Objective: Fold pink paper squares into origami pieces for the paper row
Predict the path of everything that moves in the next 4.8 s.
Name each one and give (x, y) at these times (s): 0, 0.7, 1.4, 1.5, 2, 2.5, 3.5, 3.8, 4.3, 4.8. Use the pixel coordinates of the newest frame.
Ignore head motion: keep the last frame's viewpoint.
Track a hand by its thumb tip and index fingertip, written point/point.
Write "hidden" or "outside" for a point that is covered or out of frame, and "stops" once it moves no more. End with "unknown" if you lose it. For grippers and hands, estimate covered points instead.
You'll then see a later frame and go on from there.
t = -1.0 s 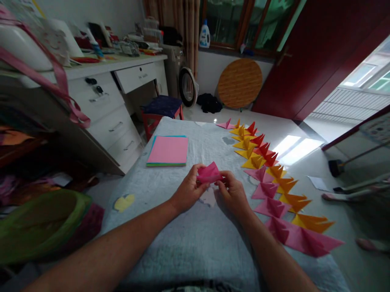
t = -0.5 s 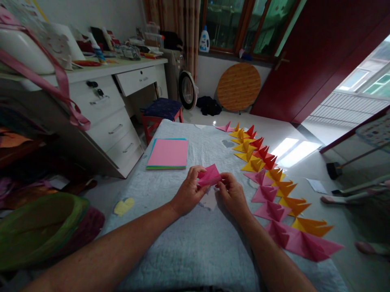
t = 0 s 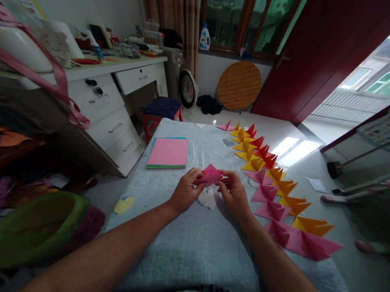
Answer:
left hand: (203, 183)/(205, 182) (205, 183)/(203, 167) (207, 185)/(211, 184) (207, 185)/(213, 186) (205, 184)/(213, 183) (205, 185)/(213, 179) (202, 186)/(212, 183) stops
right hand: (219, 183)/(220, 174) (221, 182)/(219, 181) (219, 182)/(221, 176) (220, 181)/(222, 174) (223, 180)/(223, 177) (222, 181)/(222, 177) (223, 181)/(221, 178) (223, 180)/(222, 177) (224, 181)/(221, 180) (221, 186)/(216, 183)

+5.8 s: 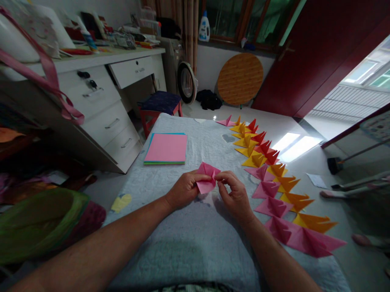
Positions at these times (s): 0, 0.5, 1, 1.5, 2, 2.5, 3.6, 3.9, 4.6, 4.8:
left hand: (206, 186)/(216, 181) (202, 185)/(211, 174) (205, 186)/(208, 167) (206, 185)/(210, 182) (206, 183)/(210, 182) (207, 184)/(208, 185) (210, 186)/(212, 185) (207, 181)/(208, 182) stops
right hand: (220, 182)/(214, 181) (216, 190)/(209, 183) (214, 190)/(206, 189) (216, 188)/(209, 184) (215, 184)/(212, 183) (215, 183)/(210, 181) stops

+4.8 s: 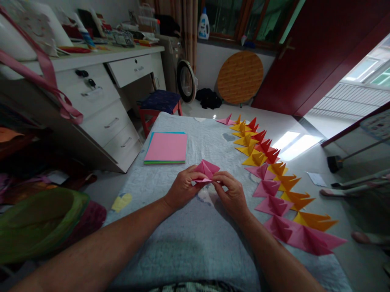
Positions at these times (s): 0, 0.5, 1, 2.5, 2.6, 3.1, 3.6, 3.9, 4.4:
pink folded origami paper: (207, 171) (207, 172) (205, 174) (203, 189) (203, 190) (205, 182) stops
left hand: (210, 182)/(209, 182) (209, 183)/(209, 183) (207, 181)/(203, 161) (203, 171)/(195, 185) (207, 176)/(202, 184) (212, 188)/(211, 188) (210, 186)/(210, 188) (206, 184)/(206, 187) (209, 183)/(207, 186)
right hand: (215, 182)/(209, 182) (214, 182)/(213, 181) (215, 183)/(212, 180) (206, 190)/(208, 182) (206, 190)/(211, 190) (209, 185)/(213, 188) (212, 184)/(211, 188) (216, 185)/(215, 172) (217, 186)/(209, 178)

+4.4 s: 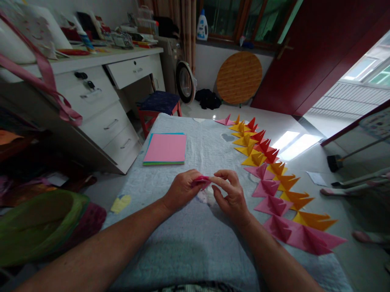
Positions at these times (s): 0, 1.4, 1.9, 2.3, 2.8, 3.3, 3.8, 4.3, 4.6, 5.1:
pink folded origami paper: (202, 180) (203, 176) (205, 175) (205, 176) (205, 177) (205, 181) (205, 186) (207, 186) (207, 187) (202, 175)
left hand: (208, 184)/(206, 186) (209, 185)/(211, 182) (207, 183)/(209, 184) (207, 185)/(209, 184) (207, 185)/(213, 177) (210, 193)/(212, 188) (209, 194)/(210, 193) (207, 191)/(208, 194) (207, 193)/(211, 192) (208, 184)/(207, 184)
right hand: (216, 186)/(207, 178) (215, 185)/(208, 182) (220, 176)/(218, 176) (217, 177)/(216, 179) (215, 177)/(215, 180) (212, 180)/(213, 181) (208, 184)/(210, 182) (209, 184)/(212, 184) (209, 184)/(213, 185) (213, 185)/(210, 181)

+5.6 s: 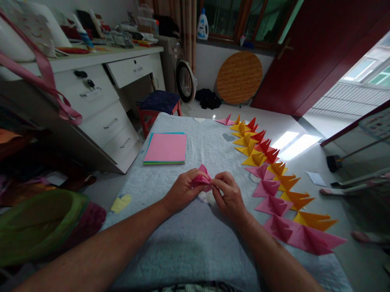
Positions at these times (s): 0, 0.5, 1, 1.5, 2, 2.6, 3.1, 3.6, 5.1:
pink folded origami paper: (202, 177) (204, 180) (206, 185) (207, 185) (209, 188) (213, 190) (214, 192) (214, 193) (217, 195)
left hand: (210, 187)/(209, 184) (210, 188)/(208, 190) (211, 193)/(208, 195) (212, 196)/(208, 198) (213, 197)/(212, 200) (215, 198)/(215, 201) (216, 199)/(217, 204) (215, 200)/(218, 205) (218, 204)/(220, 209)
right hand: (213, 186)/(205, 184) (219, 177)/(215, 180) (211, 180)/(212, 189) (210, 184)/(214, 187) (211, 182)/(214, 190) (215, 180)/(218, 191) (217, 180)/(216, 187) (216, 183)/(215, 186) (222, 177)/(225, 183)

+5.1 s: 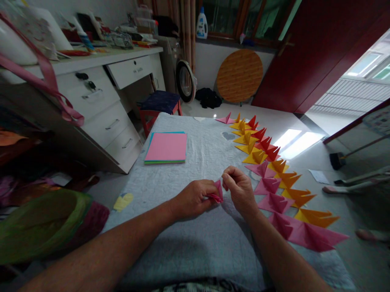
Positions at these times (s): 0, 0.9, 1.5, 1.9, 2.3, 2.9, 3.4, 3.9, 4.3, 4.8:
pink folded origami paper: (217, 192) (215, 190) (215, 191) (215, 192) (215, 190) (211, 189) (209, 191) (207, 195) (204, 192) (203, 188)
left hand: (218, 202)/(220, 206) (217, 200)/(220, 204) (218, 200)/(220, 205) (217, 200)/(220, 205) (218, 199)/(218, 204) (214, 191)/(214, 193) (217, 186)/(214, 182) (214, 180)/(209, 184) (211, 176)/(205, 179) (213, 180)/(207, 181)
right hand: (222, 174)/(225, 181) (218, 178)/(218, 187) (217, 181)/(216, 186) (216, 181)/(216, 186) (215, 180)/(217, 185) (212, 182)/(215, 186) (211, 184)/(215, 188) (211, 188)/(213, 193) stops

